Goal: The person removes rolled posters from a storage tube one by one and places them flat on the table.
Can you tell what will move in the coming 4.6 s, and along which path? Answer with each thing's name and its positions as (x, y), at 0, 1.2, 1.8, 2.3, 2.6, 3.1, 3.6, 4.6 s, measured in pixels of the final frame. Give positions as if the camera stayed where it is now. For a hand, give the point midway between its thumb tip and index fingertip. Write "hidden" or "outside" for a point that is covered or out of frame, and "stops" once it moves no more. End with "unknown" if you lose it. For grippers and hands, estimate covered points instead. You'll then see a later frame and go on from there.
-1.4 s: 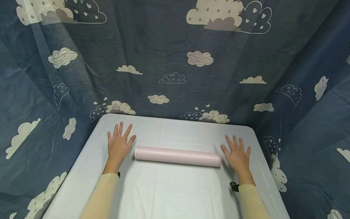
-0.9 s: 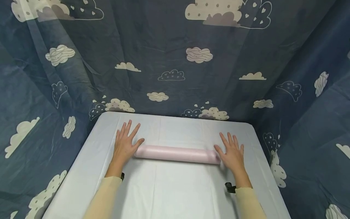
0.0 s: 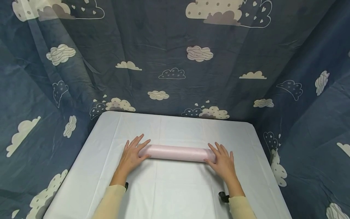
pink storage tube: (178, 153) (178, 153) (178, 152) (178, 151) (178, 151) (178, 151) (178, 151) (185, 148)
left hand: (155, 147) (155, 151) (155, 152) (155, 154) (155, 154) (155, 155) (156, 155) (165, 150)
right hand: (211, 151) (212, 155) (212, 150) (210, 146) (210, 145) (209, 146) (204, 144) (193, 145)

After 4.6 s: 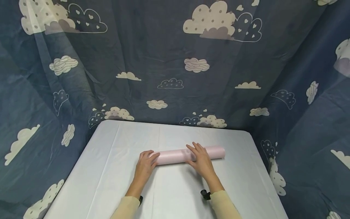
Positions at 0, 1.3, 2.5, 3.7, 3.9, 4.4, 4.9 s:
pink storage tube: (184, 156) (196, 152) (199, 153) stops
left hand: (164, 157) (174, 152) (176, 154) (163, 149) stops
right hand: (191, 152) (183, 153) (178, 153) stops

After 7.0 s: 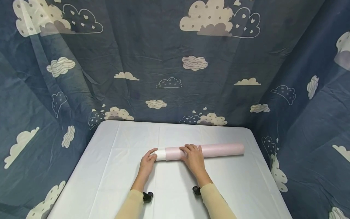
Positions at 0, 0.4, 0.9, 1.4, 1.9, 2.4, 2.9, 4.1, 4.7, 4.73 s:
pink storage tube: (205, 151) (207, 151) (209, 151) (212, 151) (213, 150) (215, 151) (217, 150) stops
left hand: (162, 151) (162, 151) (162, 151) (162, 151) (162, 150) (162, 151) (161, 150) (156, 150) stops

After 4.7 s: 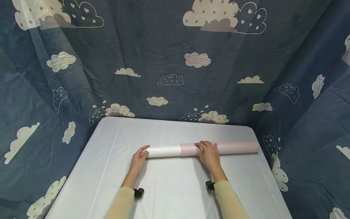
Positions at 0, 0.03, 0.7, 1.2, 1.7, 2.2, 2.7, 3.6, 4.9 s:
white rolled poster: (164, 151) (164, 151) (163, 152) (162, 152) (160, 152) (157, 152) (157, 152) (155, 153) (150, 153)
left hand: (154, 148) (154, 148) (152, 149) (150, 149) (146, 149) (142, 149) (140, 150) (135, 150) (127, 151)

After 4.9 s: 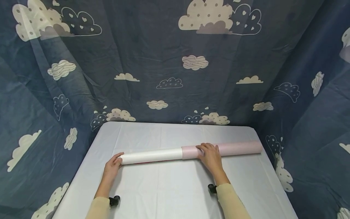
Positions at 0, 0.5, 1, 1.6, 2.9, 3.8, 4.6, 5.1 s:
pink storage tube: (222, 150) (222, 150) (221, 150) (221, 149) (222, 153) (222, 161) stops
white rolled poster: (151, 156) (149, 157) (147, 157) (143, 158) (142, 166) stops
left hand: (128, 155) (125, 156) (119, 157) (110, 158) stops
right hand: (202, 150) (202, 150) (202, 150) (202, 151) (200, 147) (200, 145) (211, 147) (229, 153)

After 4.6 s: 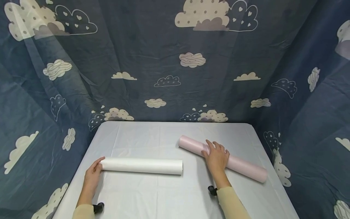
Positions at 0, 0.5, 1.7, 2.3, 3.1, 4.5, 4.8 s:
pink storage tube: (221, 158) (221, 158) (221, 158) (220, 156) (211, 148) (195, 135) (193, 134)
right hand: (209, 145) (227, 150) (247, 165) (245, 163) (236, 152) (220, 137) (217, 135)

